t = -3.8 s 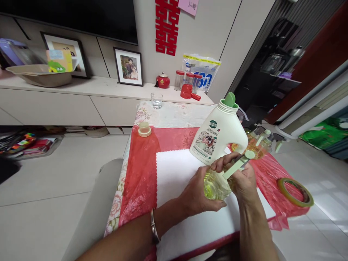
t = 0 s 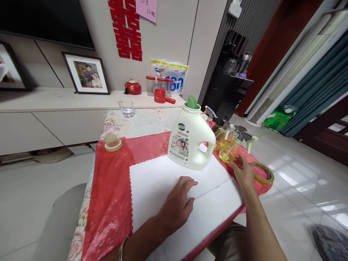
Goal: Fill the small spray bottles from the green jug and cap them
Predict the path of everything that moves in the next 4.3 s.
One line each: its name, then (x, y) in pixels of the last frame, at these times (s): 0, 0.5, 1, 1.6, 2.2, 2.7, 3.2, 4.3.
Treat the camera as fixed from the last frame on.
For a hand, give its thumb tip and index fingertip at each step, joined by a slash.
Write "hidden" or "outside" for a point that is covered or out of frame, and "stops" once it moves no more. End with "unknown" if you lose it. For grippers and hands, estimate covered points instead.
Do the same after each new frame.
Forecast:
pale green detergent jug: (190, 137) (190, 137) (190, 137) (190, 137) (184, 134) (180, 132) (177, 149) (169, 156)
left hand: (187, 201)/(198, 185) (193, 207)/(200, 200) (195, 206)/(200, 200) (193, 203)/(199, 198) (176, 192)/(183, 186) (175, 193)/(181, 188) (178, 199)/(187, 195) (176, 198)/(185, 198)
right hand: (232, 162)/(236, 154) (212, 174)/(212, 171) (207, 176)/(210, 174) (211, 168)/(215, 165) unknown

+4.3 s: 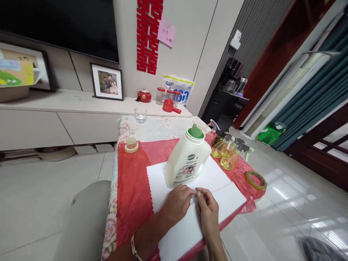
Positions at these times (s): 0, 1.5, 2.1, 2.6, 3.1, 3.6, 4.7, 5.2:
left hand: (188, 195)/(195, 196) (177, 209)/(179, 203) (180, 217)/(181, 191) (165, 213)/(174, 182) (166, 213)/(175, 189) (169, 219)/(177, 190) (174, 222)/(184, 214) (172, 221)/(181, 213)

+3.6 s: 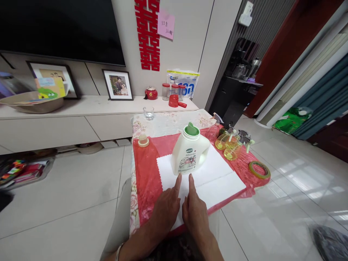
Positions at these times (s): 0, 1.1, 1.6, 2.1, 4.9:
clear yellow spray bottle: (232, 151) (232, 151) (233, 151) (232, 163) (186, 205)
grey and green trigger spray head: (246, 141) (246, 141) (246, 140) (255, 149) (124, 155)
left hand: (174, 197)/(180, 176) (178, 199)/(186, 194) (177, 199)/(184, 193) (176, 199)/(185, 194) (144, 166)/(147, 158)

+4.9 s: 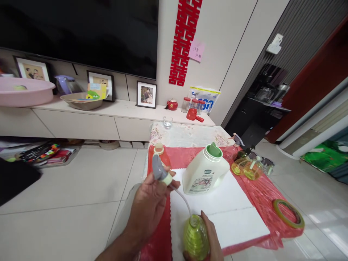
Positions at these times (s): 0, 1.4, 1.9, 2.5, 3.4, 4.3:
clear yellow spray bottle: (196, 236) (235, 154) (230, 149) (230, 148) (232, 144) (234, 137)
grey and green trigger spray head: (162, 172) (173, 171) stops
left hand: (166, 181)/(167, 172) (180, 177)/(176, 176) stops
right hand: (191, 247)/(203, 214) (239, 162)/(242, 141) (242, 158)/(236, 138) (249, 156)/(235, 137) (248, 150)/(232, 137) (247, 142)/(229, 136)

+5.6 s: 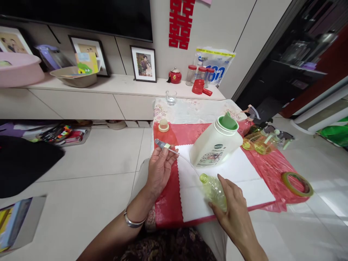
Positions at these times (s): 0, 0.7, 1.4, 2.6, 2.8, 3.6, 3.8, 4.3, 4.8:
clear yellow spray bottle: (214, 191) (210, 192) (206, 191) (212, 190) (212, 189) (206, 191) (209, 188) (204, 188) (203, 190)
grey and green trigger spray head: (164, 146) (163, 147) (188, 165) (186, 160) (185, 160) stops
left hand: (168, 148)/(166, 147) (172, 153)/(168, 149) (195, 176)/(193, 168) (189, 168)/(189, 162) (189, 170)/(190, 163) (189, 170)/(191, 162) (190, 169)/(189, 162) (189, 171)/(189, 163) (189, 172)/(191, 165)
right hand: (215, 198)/(220, 176) (210, 198)/(216, 177) (205, 198)/(213, 175) (211, 210)/(235, 189) (217, 205)/(233, 180) (229, 202)/(218, 181) (220, 199)/(226, 181) (220, 200)/(212, 187) (220, 201)/(203, 196)

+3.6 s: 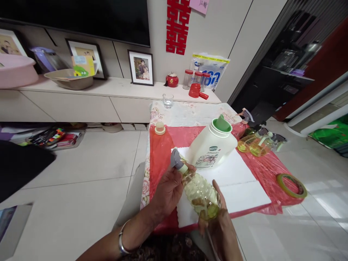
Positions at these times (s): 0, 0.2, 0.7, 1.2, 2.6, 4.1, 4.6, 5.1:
clear yellow spray bottle: (201, 194) (204, 191) (199, 191) (198, 193) (181, 139) (184, 129) stops
grey and green trigger spray head: (177, 160) (176, 162) (176, 161) (176, 161) (178, 120) (188, 110) stops
left hand: (184, 172)/(186, 164) (185, 172)/(184, 165) (184, 173)/(185, 165) (184, 174)/(186, 167) (187, 137)/(180, 133) (187, 139)/(181, 124) (186, 137)/(181, 124) (175, 144)/(173, 135)
right hand: (224, 205)/(214, 184) (215, 203)/(222, 184) (216, 204)/(208, 191) (216, 204)/(199, 200) (201, 195)/(203, 187) unknown

